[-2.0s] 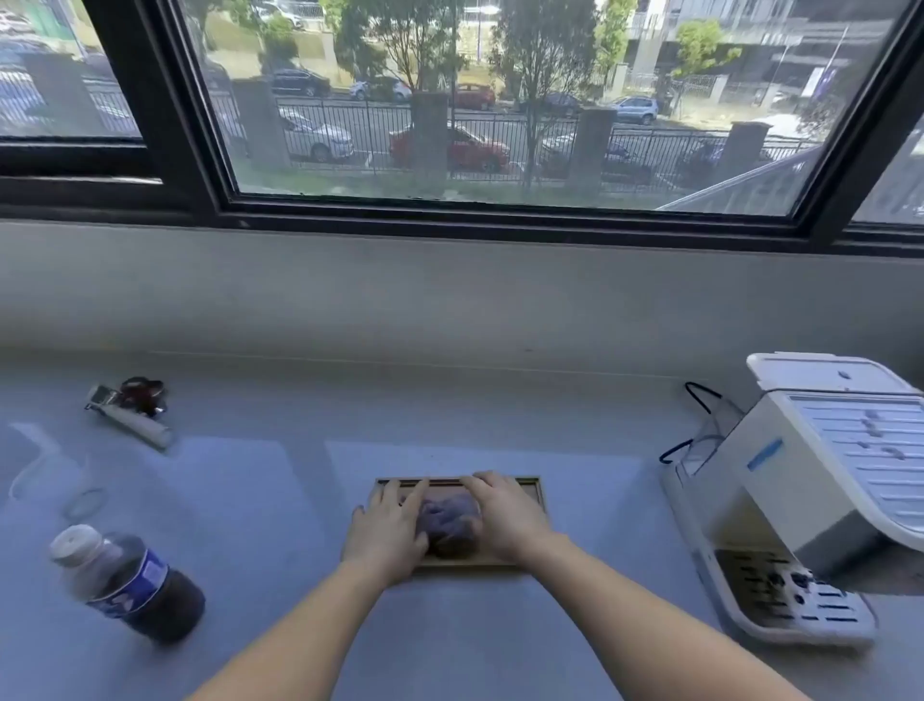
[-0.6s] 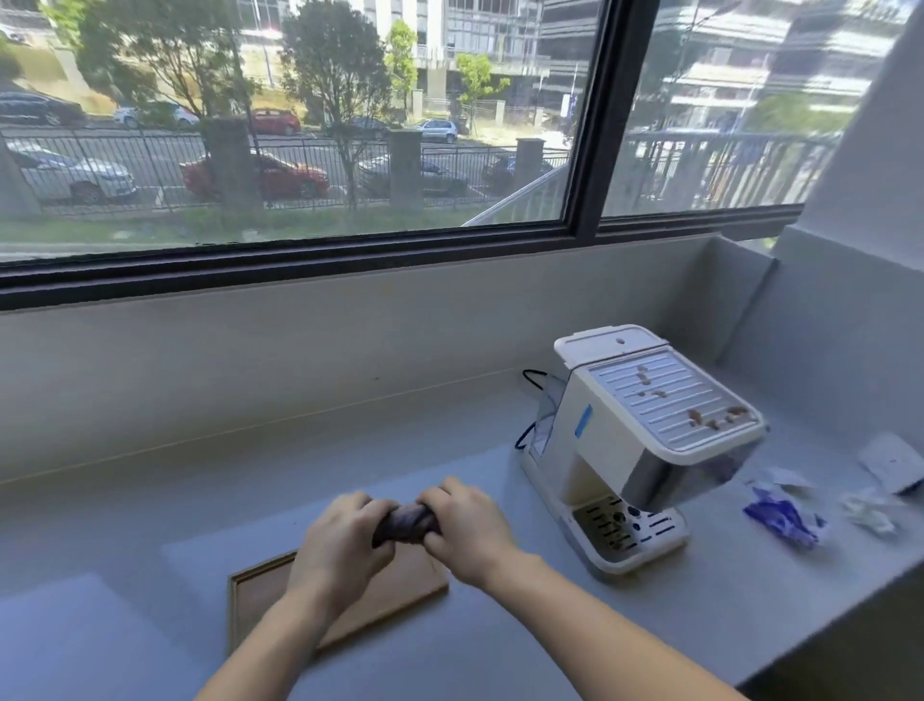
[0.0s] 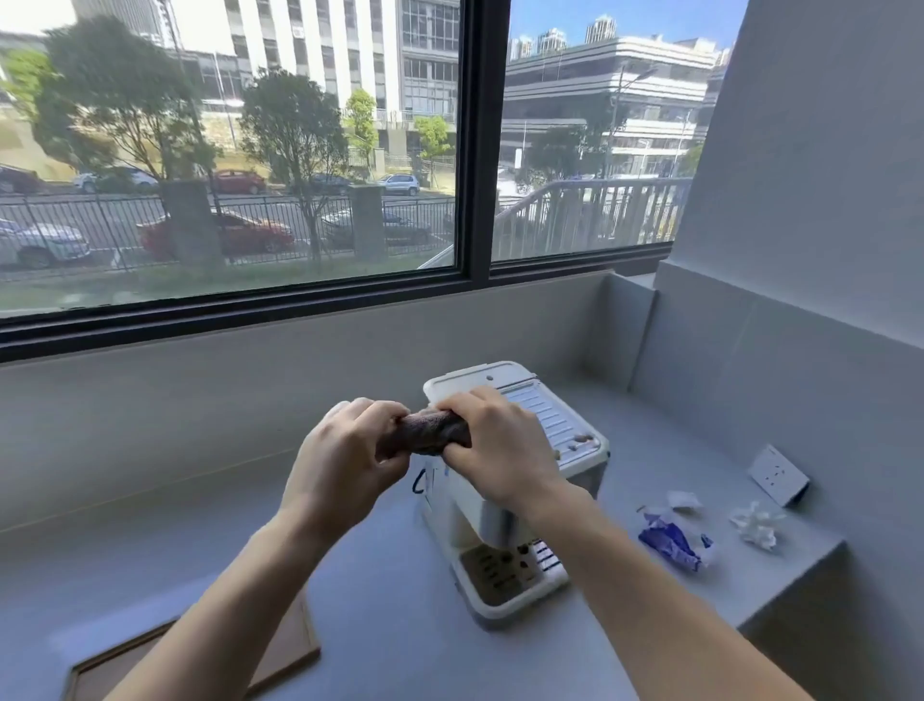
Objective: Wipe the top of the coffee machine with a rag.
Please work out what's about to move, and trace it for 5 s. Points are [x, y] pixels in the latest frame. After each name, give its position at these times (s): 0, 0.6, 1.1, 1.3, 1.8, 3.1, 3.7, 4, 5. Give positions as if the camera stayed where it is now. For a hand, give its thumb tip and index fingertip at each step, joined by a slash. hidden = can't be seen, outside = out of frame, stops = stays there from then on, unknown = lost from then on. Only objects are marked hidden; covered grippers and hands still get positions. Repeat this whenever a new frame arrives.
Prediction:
brown-grey rag: [426, 431] [610, 389] [611, 451] [589, 454] [573, 450] [559, 447] [554, 428] [543, 439] [564, 441]
left hand: [401, 452]/[405, 424] [593, 404]/[591, 374] [607, 476]/[597, 440] [538, 459]/[513, 433] [531, 471]/[517, 463] [536, 481]/[518, 462] [519, 477]/[516, 476] stops
right hand: [447, 445]/[435, 409] [624, 402]/[608, 371] [605, 444]/[590, 417] [586, 446]/[588, 413] [575, 437]/[574, 406] [532, 459]/[524, 451] [555, 426]/[548, 419] [547, 436]/[535, 430] [566, 438]/[552, 405]

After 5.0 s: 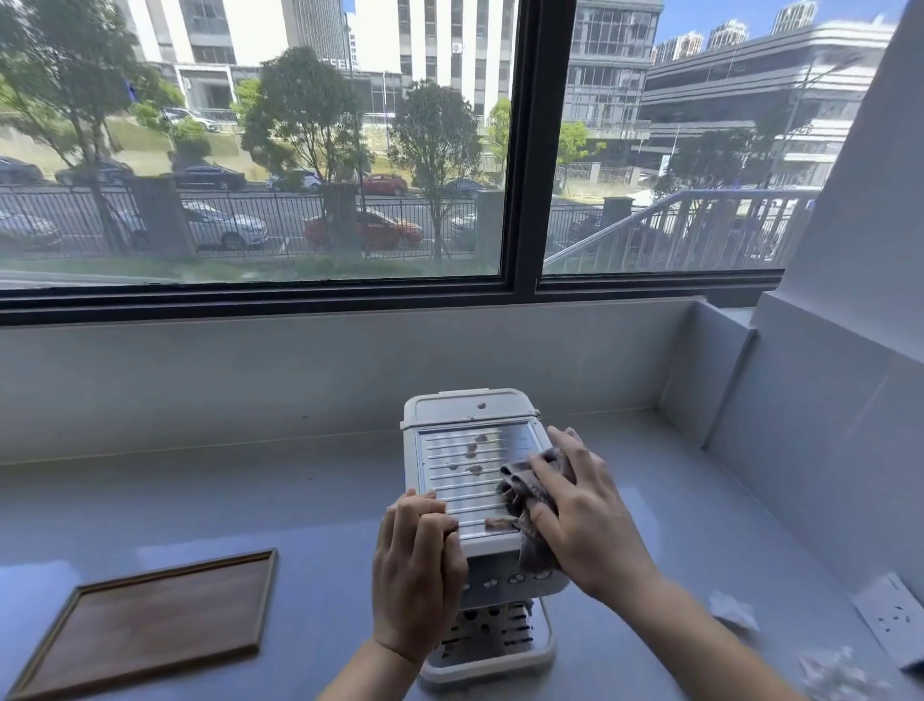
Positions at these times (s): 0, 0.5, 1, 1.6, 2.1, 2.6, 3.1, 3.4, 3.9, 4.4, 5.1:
brown-grey rag: [531, 502] [534, 435] [532, 434] [521, 473] [516, 490] [504, 505] [480, 484] [467, 449] [502, 445] [499, 445] [508, 439]
left hand: [445, 527]/[449, 530] [445, 526]/[449, 528] [443, 526]/[449, 528] [444, 525]/[448, 529] [503, 513]/[482, 448] [519, 516]/[500, 489] [489, 485]/[474, 459] [478, 454]/[456, 439] [512, 446]/[493, 430] stops
right hand: [531, 499]/[529, 453] [537, 408]/[531, 430] [536, 400]/[531, 410] [522, 462]/[519, 443] [526, 492]/[545, 453] [544, 471]/[524, 466] [521, 464]/[522, 426] [543, 468]/[532, 423] [549, 469]/[537, 424] [539, 469]/[527, 428] [516, 463]/[522, 418]

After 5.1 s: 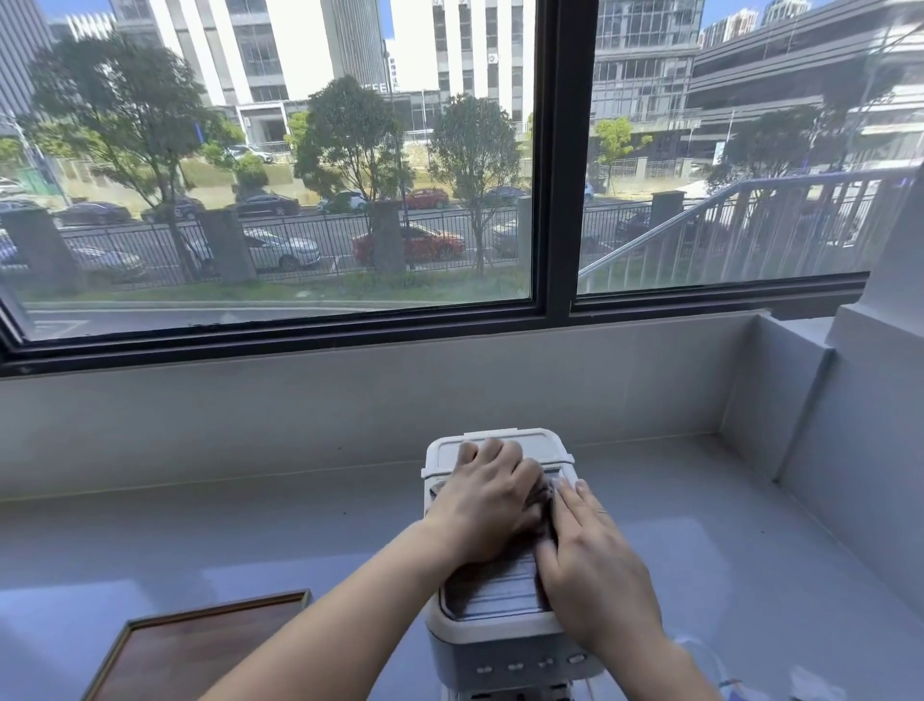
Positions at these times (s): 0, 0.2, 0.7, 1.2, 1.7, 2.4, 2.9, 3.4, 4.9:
brown-grey rag: [536, 493] [490, 466] [491, 447] [507, 427] [417, 446] [419, 565] [561, 552] [594, 508] [542, 484]
left hand: [540, 496]/[522, 482] [498, 471]/[481, 466] [505, 433]/[486, 435] [517, 427]/[499, 425] [427, 434]/[432, 445] [423, 555]/[416, 568] [565, 550]/[538, 558] [528, 515]/[527, 498] [488, 527]/[483, 483]
right hand: [543, 524]/[551, 470] [545, 529]/[550, 473] [544, 529]/[547, 472] [548, 530]/[564, 468] [553, 530]/[560, 473] [558, 533]/[556, 496] [576, 503]/[557, 487] [578, 535]/[577, 474] [533, 489]/[526, 465]

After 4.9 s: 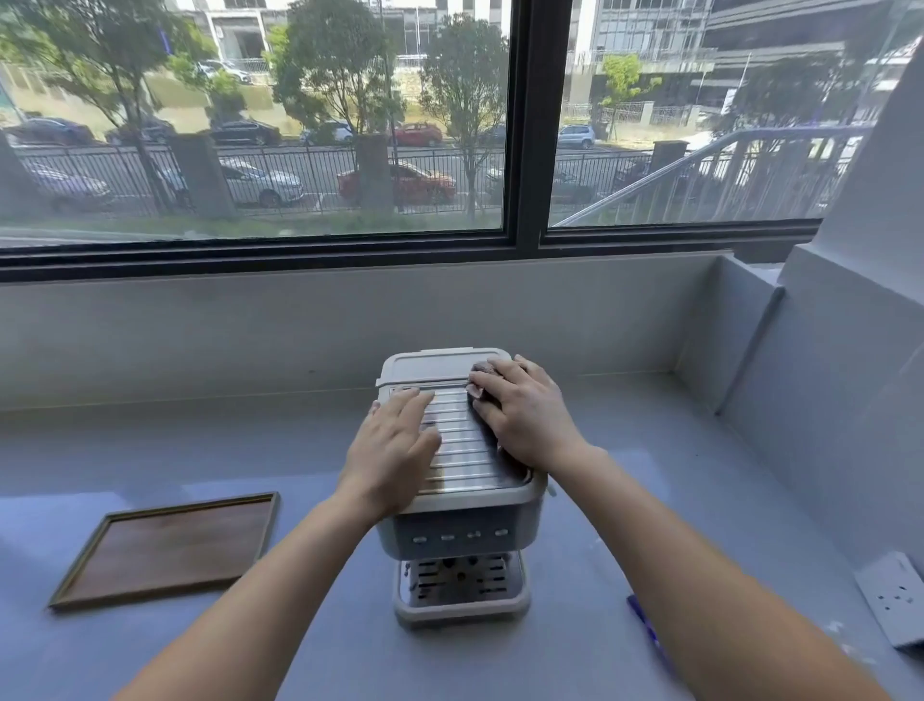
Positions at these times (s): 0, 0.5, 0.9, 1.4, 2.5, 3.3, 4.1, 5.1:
brown-grey rag: [488, 393] [463, 429] [502, 413] [553, 470] [518, 433] [411, 402] [346, 502] [341, 529]
left hand: [431, 424]/[433, 390] [420, 407]/[435, 405] [435, 426]/[436, 416] [433, 429]/[434, 409] [433, 425]/[434, 407] [331, 438]/[357, 423] [309, 523]/[332, 502] [329, 526]/[375, 513]
right hand: [478, 396]/[475, 377] [457, 437]/[455, 416] [498, 418]/[496, 399] [558, 474]/[559, 442] [511, 442]/[509, 420] [407, 419]/[400, 391] [344, 535]/[365, 531] [343, 548]/[359, 542]

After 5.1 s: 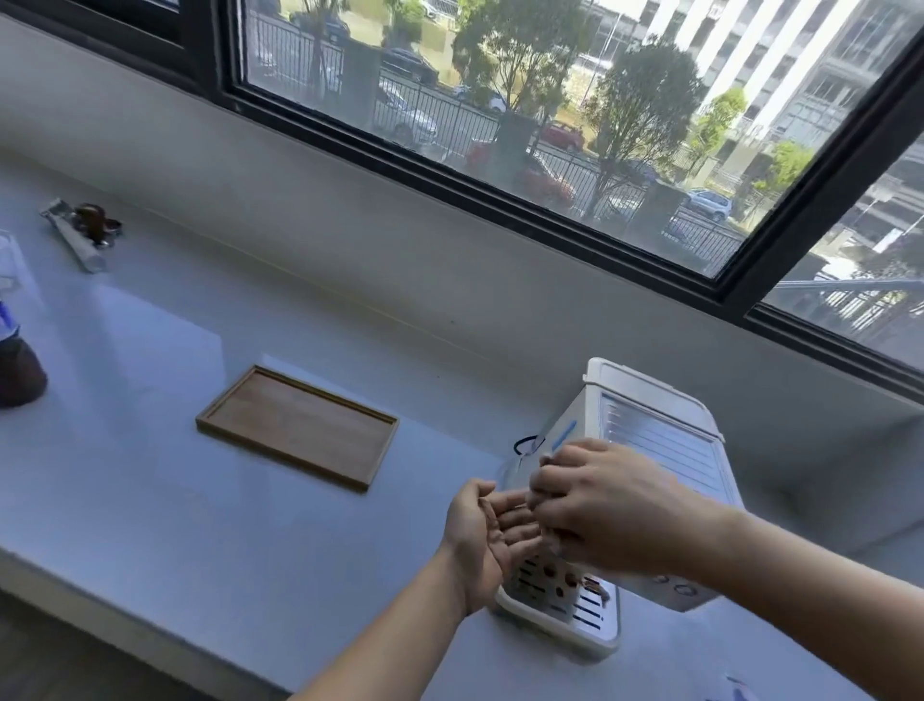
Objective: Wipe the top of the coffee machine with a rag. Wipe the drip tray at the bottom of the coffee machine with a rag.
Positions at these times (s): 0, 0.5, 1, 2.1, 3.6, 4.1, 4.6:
brown-grey rag: [543, 506] [568, 426] [755, 514] [655, 682] outside [609, 638] [607, 618]
left hand: [498, 489]/[545, 499] [538, 513]/[555, 509] [609, 483]/[594, 441] [486, 601]/[473, 554] [495, 627]/[499, 567] [504, 628]/[501, 568] [512, 632]/[501, 565]
right hand: [549, 527]/[552, 526] [569, 439]/[559, 427] [746, 490]/[737, 481] [643, 680]/[640, 661] outside/[622, 694] [600, 635]/[605, 613] [609, 623]/[607, 607]

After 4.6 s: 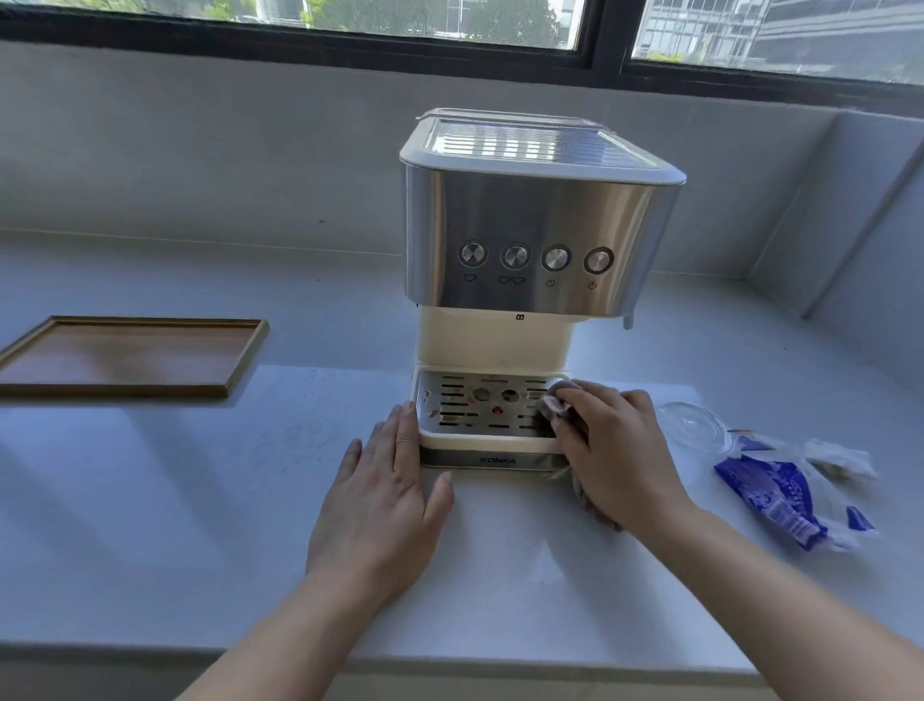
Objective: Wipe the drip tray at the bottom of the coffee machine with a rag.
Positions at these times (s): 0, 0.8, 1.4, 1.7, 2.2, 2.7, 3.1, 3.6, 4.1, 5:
brown-grey rag: [560, 412] [548, 406] [504, 390] [468, 386] [497, 389] [512, 391] [493, 418] [462, 399] [439, 393] [443, 422]
left hand: [440, 466]/[401, 394] [439, 464]/[399, 393] [436, 467]/[399, 392] [436, 468]/[401, 393] [434, 465]/[400, 392] [431, 466]/[400, 392] [432, 463]/[401, 390] [431, 462]/[400, 390] [428, 466]/[402, 391] [421, 472]/[403, 394]
right hand: [562, 413]/[557, 402] [545, 392]/[539, 394] [507, 375]/[501, 379] [469, 372]/[467, 381] [510, 381]/[498, 381] [521, 380]/[507, 385] [509, 423]/[498, 405] [463, 391]/[456, 395] [457, 390]/[440, 392] [461, 436]/[441, 419]

